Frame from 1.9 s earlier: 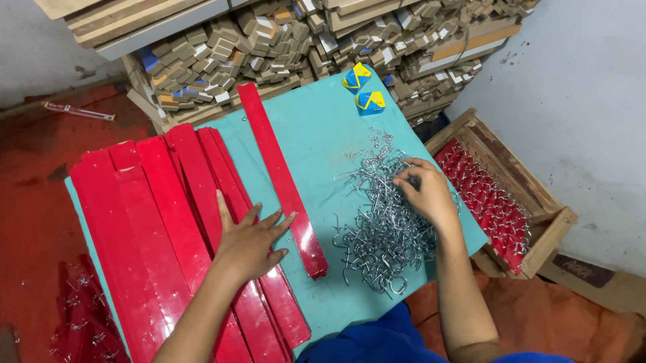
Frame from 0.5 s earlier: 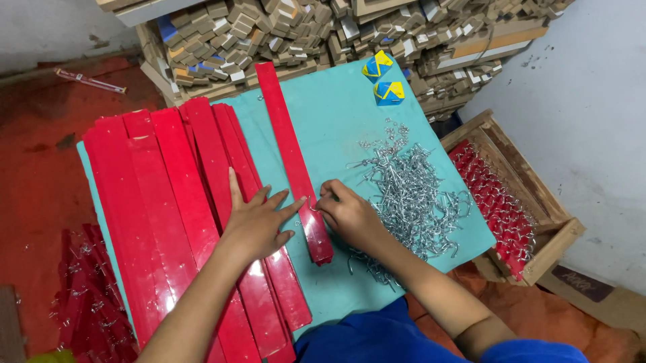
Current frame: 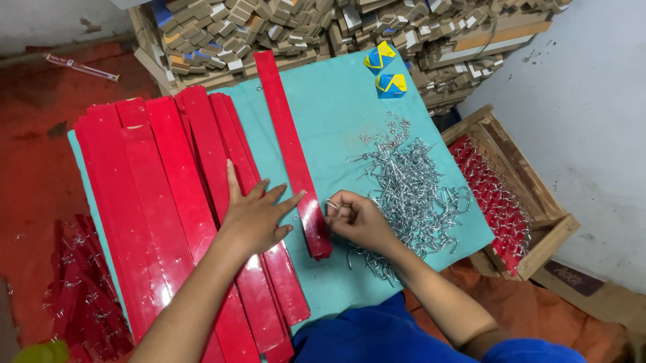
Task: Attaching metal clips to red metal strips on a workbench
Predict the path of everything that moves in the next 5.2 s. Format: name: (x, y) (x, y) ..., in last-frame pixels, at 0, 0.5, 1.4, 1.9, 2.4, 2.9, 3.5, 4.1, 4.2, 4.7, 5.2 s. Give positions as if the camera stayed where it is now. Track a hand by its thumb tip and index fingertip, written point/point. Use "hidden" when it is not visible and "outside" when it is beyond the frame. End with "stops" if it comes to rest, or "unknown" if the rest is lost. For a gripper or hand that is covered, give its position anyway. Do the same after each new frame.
metal hook clip: (333, 206) (330, 229) (312, 235) (321, 239) stops
metal hook clip: hidden hidden hidden hidden (357, 213) (316, 188) (314, 186) (314, 185) (314, 185) (303, 190) (306, 188)
right hand: (328, 222)/(327, 211) (332, 236)/(330, 235) (325, 239)/(313, 237) (352, 255)/(350, 242) (354, 225)/(348, 219) (321, 188)/(313, 180) (321, 184)/(316, 181) (322, 182)/(316, 179) (321, 183)/(315, 181) (308, 188)/(309, 191) (307, 194)/(306, 185)

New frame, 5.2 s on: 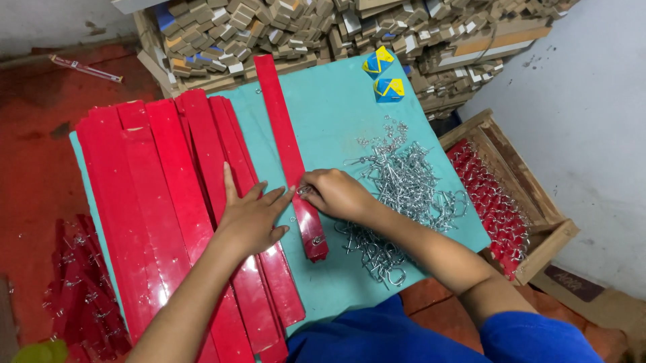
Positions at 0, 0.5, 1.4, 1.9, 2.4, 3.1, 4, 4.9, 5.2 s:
red metal strip: (291, 158) (291, 158) (291, 158) (291, 158) (291, 158) (291, 158) (291, 158) (292, 166) (299, 188)
metal hook clip: (317, 241) (317, 241) (317, 241) (317, 241) (317, 241) (317, 241) (317, 241) (320, 247) (328, 274)
metal hook clip: (304, 191) (303, 191) (303, 191) (303, 191) (303, 191) (303, 191) (303, 191) (305, 196) (313, 221)
metal hook clip: hidden (337, 226) (322, 166) (292, 138) (293, 132) (294, 130) (290, 134) (288, 148) (296, 170)
left hand: (287, 228)/(292, 192) (285, 229)/(291, 192) (289, 224)/(302, 177) (285, 222)/(301, 178) (285, 223)/(301, 179) (285, 222)/(301, 180) (284, 223)/(301, 180) (289, 223)/(301, 193) (308, 225)/(304, 207)
right hand: (305, 196)/(304, 188) (349, 226)/(340, 224) (320, 165)/(316, 159) (291, 140)/(288, 131) (295, 139)/(297, 131) (293, 137)/(298, 130) (292, 136)/(299, 131) (291, 152)/(295, 147) (303, 174)/(305, 170)

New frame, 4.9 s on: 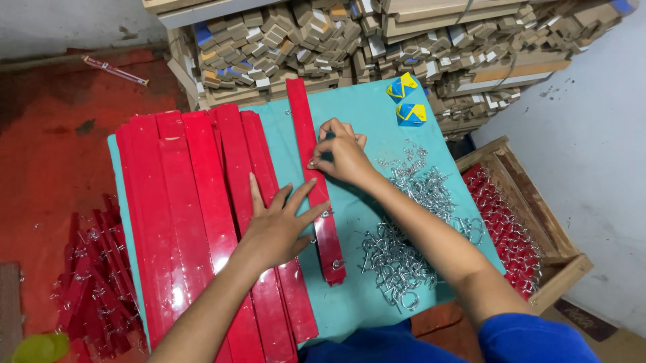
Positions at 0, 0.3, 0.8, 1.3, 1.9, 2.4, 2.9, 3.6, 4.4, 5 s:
red metal strip: (315, 182) (321, 204) stops
metal hook clip: (338, 264) (344, 292) (347, 297) stops
metal hook clip: (326, 213) (332, 238) (334, 243) stops
metal hook clip: (312, 164) (318, 186) (323, 190) stops
metal hook clip: hidden hidden hidden hidden (374, 205) (341, 215) (339, 201) (328, 186) (322, 146) (319, 141)
left hand: (309, 238)/(322, 209) (329, 241)/(326, 224) (327, 248)/(333, 194) (331, 254)/(333, 201) (339, 258)/(337, 204) (330, 217)/(324, 217) (321, 207)/(320, 221) (311, 194)/(314, 200) (313, 230)/(325, 200) (312, 229)/(319, 207)
right hand: (313, 167)/(318, 163) (323, 190)/(326, 186) (347, 223)/(351, 206) (377, 246)/(378, 236) (375, 202)/(376, 201) (345, 217)/(349, 218) (342, 228)/(329, 185) (319, 196)/(318, 189) (324, 149)/(326, 144) (321, 146)/(324, 140)

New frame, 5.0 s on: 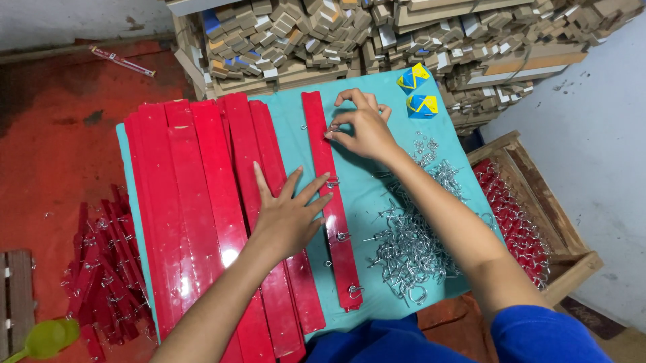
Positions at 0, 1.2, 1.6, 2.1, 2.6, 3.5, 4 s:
metal hook clip: hidden hidden (391, 207) (348, 207) (337, 186) (326, 95) (324, 93)
left hand: (321, 220)/(328, 199) (319, 224)/(326, 201) (320, 224)/(326, 200) (337, 220)/(333, 216) (328, 192)/(329, 195) (327, 224)/(338, 196) (326, 225)/(333, 205)
right hand: (331, 137)/(334, 131) (378, 179)/(381, 173) (398, 213)/(393, 208) (363, 206)/(363, 203) (338, 192)/(338, 183) (328, 97)/(330, 93) (326, 95)/(327, 92)

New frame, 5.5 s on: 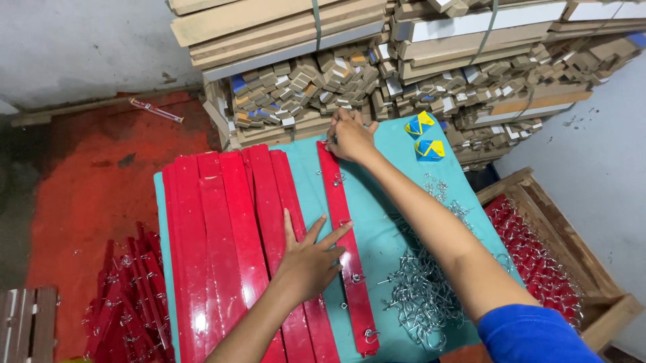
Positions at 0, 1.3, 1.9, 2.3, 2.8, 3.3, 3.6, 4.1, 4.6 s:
red metal strip: (346, 242) (350, 260) (337, 268) (341, 263) (344, 258) (369, 239) (416, 222) (503, 229) (589, 224)
metal hook clip: (371, 335) outside outside outside outside outside outside (493, 346) (581, 286)
metal hook clip: (357, 278) (362, 319) (356, 352) (367, 340) (370, 336) (402, 324) (447, 306) (530, 292) (628, 256)
metal hook clip: (345, 224) (350, 251) (335, 274) (349, 269) (348, 263) (379, 244) (439, 224) (552, 233) outside
metal hook clip: (338, 179) (339, 197) (316, 211) (333, 205) (332, 204) (372, 185) (451, 164) (595, 190) outside
metal hook clip: (328, 143) (324, 149) (315, 151) (307, 152) (310, 149) (363, 130) (468, 118) (642, 163) outside
left hand: (338, 265)/(337, 264) (347, 251)/(349, 219) (330, 221)/(312, 197) (334, 231)/(311, 197) (334, 231)/(307, 194) (340, 229)/(335, 196) (400, 279)/(398, 260) (490, 321)/(488, 300) (599, 302)/(567, 273)
right hand: (327, 148)/(331, 146) (320, 149)/(328, 142) (284, 159)/(297, 135) (325, 189)/(327, 156) (358, 265)/(344, 265) (385, 248)/(378, 252) (446, 226)/(431, 226) (558, 236)/(532, 229) outside/(623, 219)

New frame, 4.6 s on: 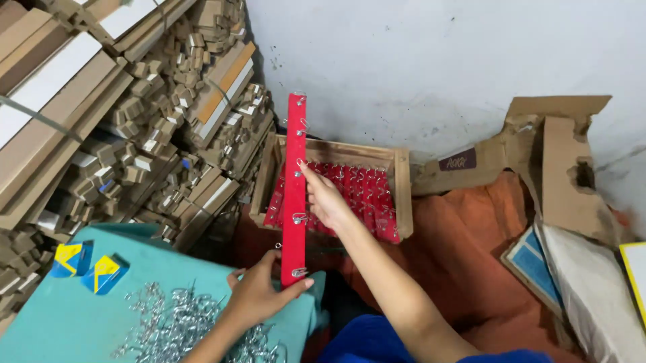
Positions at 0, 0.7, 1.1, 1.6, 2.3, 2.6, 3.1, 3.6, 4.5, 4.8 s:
red metal strip: (295, 182) (303, 186) (282, 194) (274, 196) (278, 194) (276, 195) (273, 188) stops
left hand: (310, 281)/(289, 265) (306, 188)/(299, 204) (283, 194)/(277, 209) (256, 194)/(252, 211) (275, 222)/(255, 225) (271, 227)/(244, 231) (262, 187)/(245, 178) (190, 268)/(162, 246) outside outside
right hand: (301, 166)/(292, 171) (304, 156)/(310, 172) (281, 159)/(291, 184) (268, 166)/(280, 183) (273, 173)/(286, 183) (278, 185)/(292, 182) (251, 170)/(246, 163) (192, 241)/(174, 241) outside outside

